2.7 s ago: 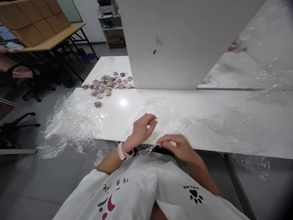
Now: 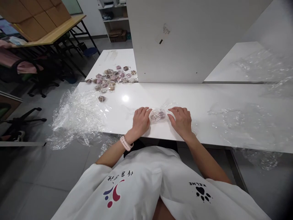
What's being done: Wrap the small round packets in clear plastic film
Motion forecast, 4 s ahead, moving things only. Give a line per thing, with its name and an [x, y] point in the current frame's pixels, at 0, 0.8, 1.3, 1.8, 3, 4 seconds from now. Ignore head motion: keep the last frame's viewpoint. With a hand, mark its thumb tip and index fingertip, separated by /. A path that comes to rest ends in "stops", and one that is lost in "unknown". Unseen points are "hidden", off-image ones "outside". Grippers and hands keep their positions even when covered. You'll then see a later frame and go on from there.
clear plastic film sheet: [161, 114] [173, 127] [201, 106] hidden hidden hidden
clear plastic film sheet: [245, 127] [245, 127] [245, 127] [245, 127] [185, 115] [162, 115]
left hand: [149, 118]/[153, 110] [167, 123]/[166, 127] [153, 122]/[154, 118] [148, 124]/[149, 119] [152, 116]/[143, 107] [130, 72]/[128, 65]
right hand: [169, 115]/[167, 110] [186, 119]/[173, 118] [206, 107]/[210, 100] [208, 68]/[211, 67] [187, 123]/[184, 120] [196, 114]/[197, 115]

